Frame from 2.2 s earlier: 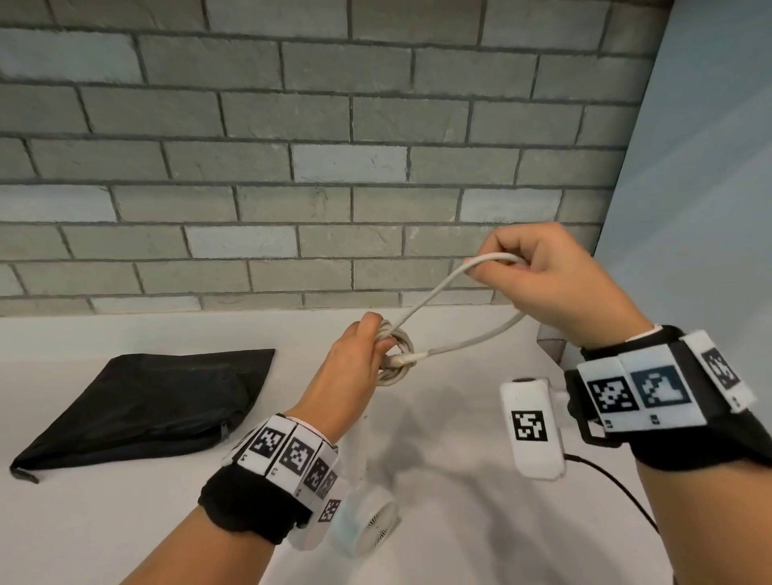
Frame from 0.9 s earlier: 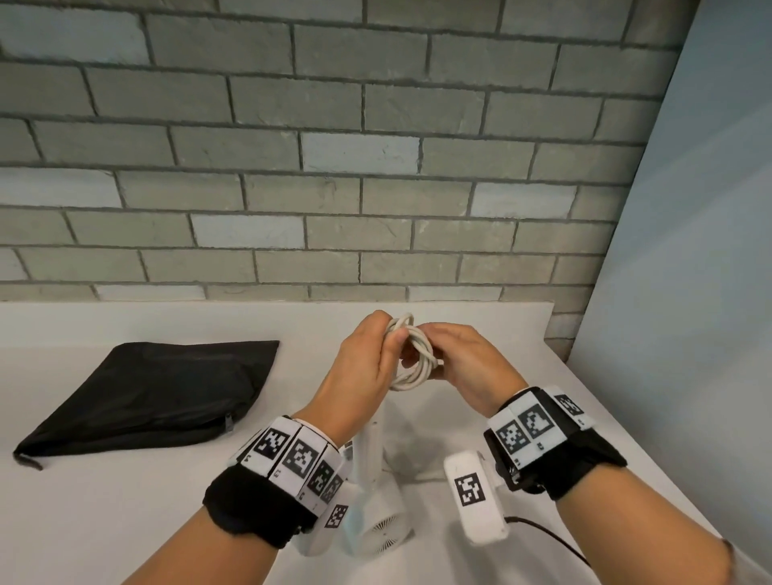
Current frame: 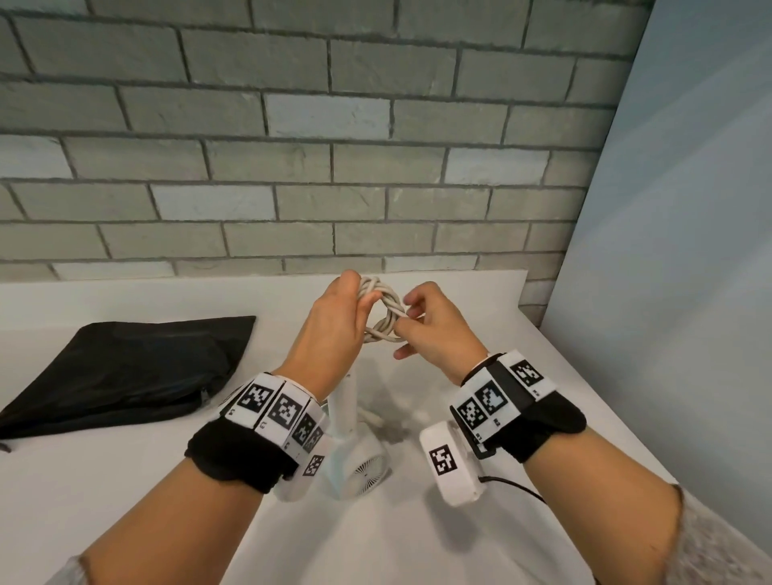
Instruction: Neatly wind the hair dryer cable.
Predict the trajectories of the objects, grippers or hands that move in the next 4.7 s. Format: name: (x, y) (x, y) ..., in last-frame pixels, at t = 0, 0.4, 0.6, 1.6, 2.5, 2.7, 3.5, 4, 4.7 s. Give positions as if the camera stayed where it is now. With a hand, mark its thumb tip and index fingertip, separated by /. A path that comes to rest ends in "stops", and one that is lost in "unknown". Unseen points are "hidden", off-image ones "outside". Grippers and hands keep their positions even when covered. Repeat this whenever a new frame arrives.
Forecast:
white hair dryer: (351, 446) (355, 451) (359, 454) (353, 440) (365, 446) (364, 451) (366, 439) (368, 411) (382, 424)
white hair dryer cable: (382, 311) (394, 315) (400, 315) (372, 306) (384, 302) (385, 304) (385, 300) (380, 286) (408, 305)
left hand: (376, 287)/(362, 300) (384, 286)/(370, 299) (394, 284)/(380, 298) (354, 275)/(354, 287) (369, 278)/(361, 289) (369, 278)/(365, 287) (369, 272)/(362, 292) (358, 259)/(359, 275) (383, 269)/(394, 289)
right hand: (394, 319)/(396, 305) (436, 314)/(427, 303) (431, 317)/(425, 314) (427, 328)/(411, 320) (386, 307)/(372, 298) (389, 300)/(370, 290) (430, 357)/(422, 354) (420, 374)/(408, 386) (401, 290)/(385, 299)

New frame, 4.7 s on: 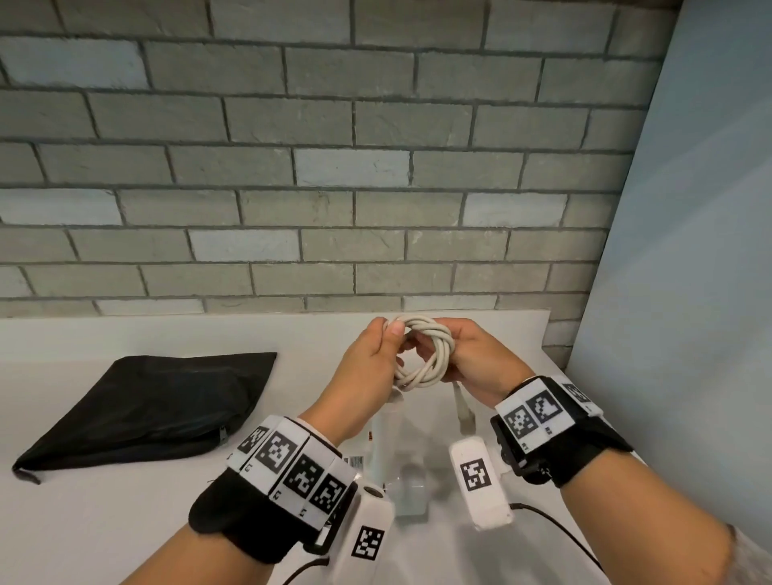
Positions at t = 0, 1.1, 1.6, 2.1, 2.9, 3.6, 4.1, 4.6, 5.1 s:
white hair dryer: (396, 476) (397, 482) (395, 488) (389, 493) (388, 494) (390, 493) (387, 493) (386, 484) (385, 481)
white hair dryer cable: (423, 352) (408, 340) (416, 356) (421, 359) (418, 357) (430, 369) (427, 365) (399, 339) (393, 339)
left hand: (399, 316)/(409, 335) (411, 323)/(407, 345) (408, 325)/(397, 338) (416, 339)/(400, 344) (407, 332)/(396, 350) (426, 347)/(424, 358) (416, 333)/(411, 349) (383, 310)/(377, 330) (372, 316)/(390, 335)
right hand: (416, 336)/(401, 346) (406, 354)/(419, 363) (430, 352)/(428, 368) (450, 327)/(447, 342) (455, 311)/(442, 329) (458, 314)/(447, 320) (438, 319)/(400, 342) (456, 354)/(445, 331) (419, 377)/(431, 374)

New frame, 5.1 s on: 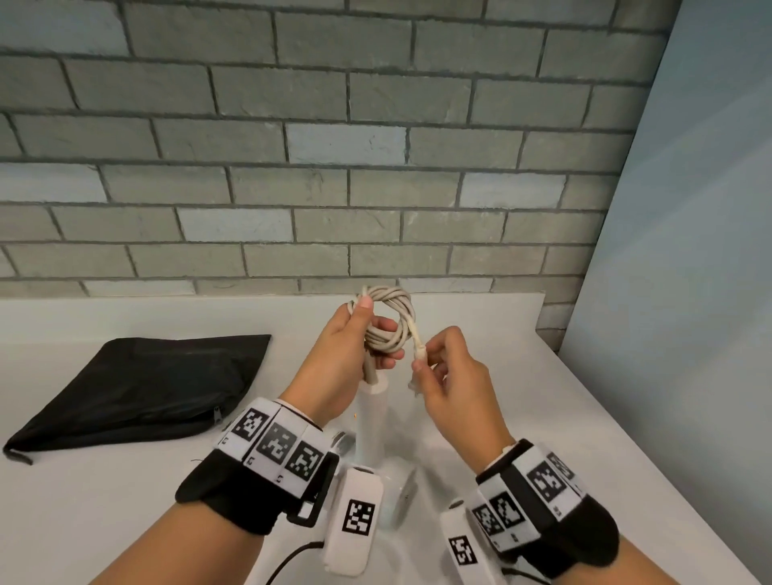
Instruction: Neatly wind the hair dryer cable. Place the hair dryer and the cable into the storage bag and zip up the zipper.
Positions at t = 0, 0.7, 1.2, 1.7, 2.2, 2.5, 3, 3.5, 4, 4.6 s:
white hair dryer: (380, 458) (366, 470) (375, 442) (389, 437) (333, 465) (333, 465) (333, 465) (393, 427) (261, 476) (242, 486)
white hair dryer cable: (388, 318) (375, 329) (302, 421) (284, 467) (279, 468) (279, 468) (279, 468) (281, 467) (187, 480) (203, 464)
black zippered storage bag: (151, 388) (151, 388) (151, 388) (151, 388) (142, 387) (164, 415) (226, 426) (171, 424) (188, 419) (237, 443)
left hand: (367, 296)/(385, 315) (364, 294)/(368, 315) (298, 393)/(300, 408) (280, 445)/(258, 471) (205, 431)/(205, 423) (263, 398)/(274, 388) (158, 468)/(182, 425) (108, 468)/(137, 412) (158, 468)/(188, 398) (160, 488)/(185, 408)
right hand: (415, 357)/(426, 355) (345, 463)/(348, 417) (381, 451)/(364, 417) (374, 460)/(351, 446) (286, 453)/(279, 434) (278, 396)/(283, 368) (320, 359)/(317, 359) (330, 484)/(293, 458) (246, 537)/(195, 470) (264, 501)/(209, 455)

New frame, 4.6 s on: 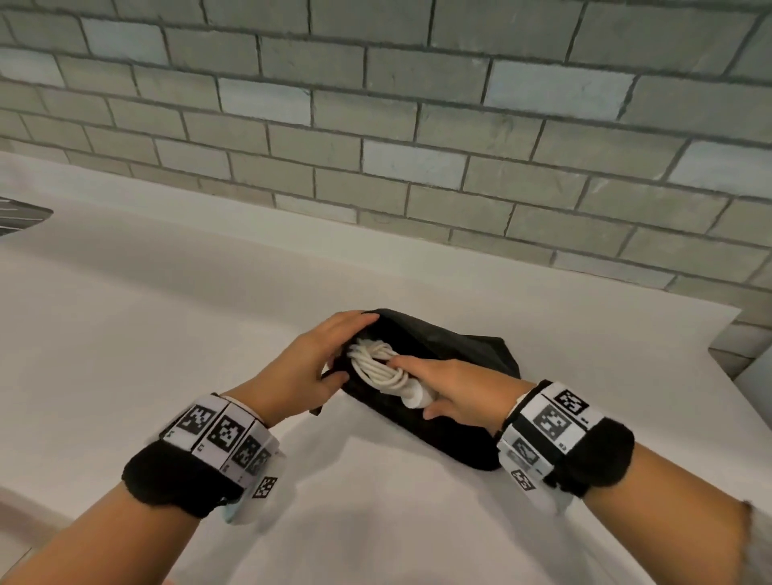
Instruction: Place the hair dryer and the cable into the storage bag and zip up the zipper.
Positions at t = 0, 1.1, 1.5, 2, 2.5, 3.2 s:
black zippered storage bag: (428, 356) (461, 397) (492, 396) (532, 406) (538, 407) (501, 413)
left hand: (348, 372)/(381, 314) (352, 419)/(364, 417) (442, 397)/(432, 395) (579, 464)/(555, 462) (532, 471)/(539, 450) (334, 427)/(330, 401)
right hand: (422, 414)/(383, 359) (556, 403)/(569, 397) (548, 440)/(555, 449) (554, 449)/(568, 448) (550, 463)/(556, 455) (582, 474)/(577, 467)

